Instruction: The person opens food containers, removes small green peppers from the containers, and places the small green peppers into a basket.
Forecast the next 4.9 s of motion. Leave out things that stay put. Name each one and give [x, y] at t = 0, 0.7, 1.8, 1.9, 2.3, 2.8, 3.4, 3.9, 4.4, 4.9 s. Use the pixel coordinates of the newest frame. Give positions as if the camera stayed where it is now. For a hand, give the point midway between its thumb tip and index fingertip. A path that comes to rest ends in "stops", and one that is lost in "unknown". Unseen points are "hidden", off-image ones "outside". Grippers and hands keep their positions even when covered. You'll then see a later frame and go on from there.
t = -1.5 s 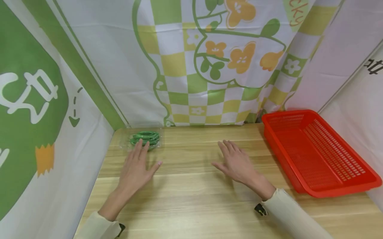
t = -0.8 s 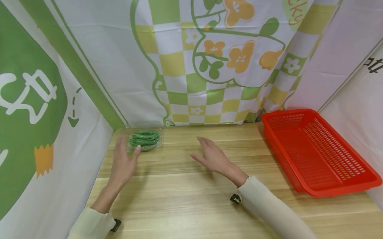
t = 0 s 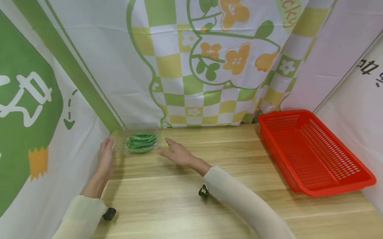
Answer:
clear plastic clamshell container: [139, 141] [139, 142] [140, 142] [140, 142] [147, 142] [159, 144] [176, 149] [188, 157] [193, 164] [194, 169]
bunch of small green peppers: [141, 142] [141, 143] [142, 142] [142, 143] [148, 144] [160, 146] [177, 151] [189, 159] [194, 166] [195, 171]
left hand: [106, 137] [110, 134] [115, 137] [115, 137] [121, 138] [133, 140] [150, 145] [162, 154] [167, 161] [168, 167]
right hand: [159, 143] [150, 135] [151, 134] [151, 134] [157, 135] [171, 140] [190, 146] [203, 154] [207, 161] [208, 167]

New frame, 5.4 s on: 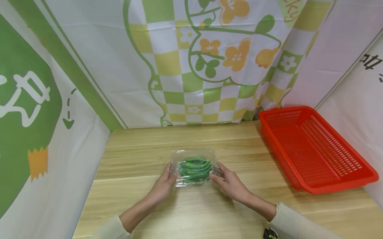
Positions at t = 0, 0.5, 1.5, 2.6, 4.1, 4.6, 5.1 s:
left hand: [169, 166] [169, 166] [165, 178] [169, 186] [170, 183] stops
right hand: [208, 166] [209, 165] [190, 169] [172, 185] [171, 181] stops

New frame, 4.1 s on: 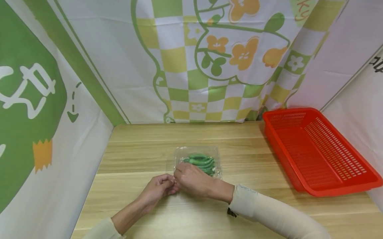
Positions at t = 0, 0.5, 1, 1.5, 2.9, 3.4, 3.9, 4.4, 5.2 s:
left hand: [172, 180] [172, 179] [172, 179] [172, 178] [161, 166] [165, 155] [181, 156] [194, 162] [210, 171]
right hand: [173, 178] [173, 177] [173, 177] [173, 175] [190, 168] [207, 161] [220, 160] [222, 168] [216, 177]

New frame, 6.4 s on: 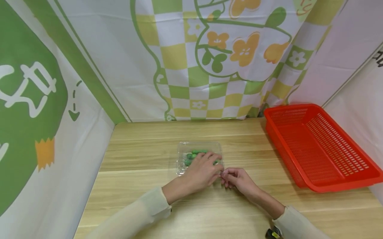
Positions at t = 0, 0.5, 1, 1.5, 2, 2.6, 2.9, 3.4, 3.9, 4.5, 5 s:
left hand: [215, 171] [215, 171] [214, 169] [213, 169] [214, 167] [214, 164] [216, 163] [213, 163] [204, 155] [189, 141] [186, 134]

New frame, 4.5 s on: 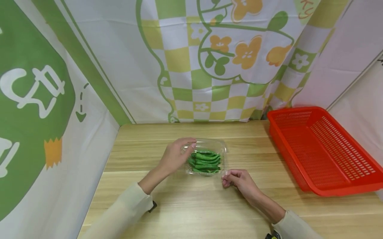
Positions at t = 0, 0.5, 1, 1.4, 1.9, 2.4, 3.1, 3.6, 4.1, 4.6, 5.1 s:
left hand: [191, 142] [189, 136] [182, 126] [183, 126] [181, 122] [177, 124] [179, 136] [177, 137] [176, 140] [175, 146] [177, 148]

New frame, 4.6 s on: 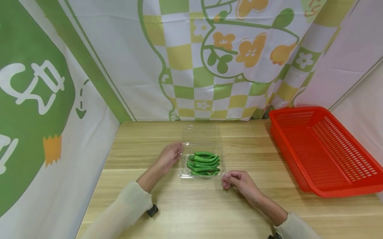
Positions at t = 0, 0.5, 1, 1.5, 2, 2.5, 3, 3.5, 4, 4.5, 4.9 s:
right hand: [217, 178] [217, 176] [217, 176] [222, 174] [222, 163] [208, 163] [203, 167] [203, 168] [201, 169] [198, 170] [198, 168]

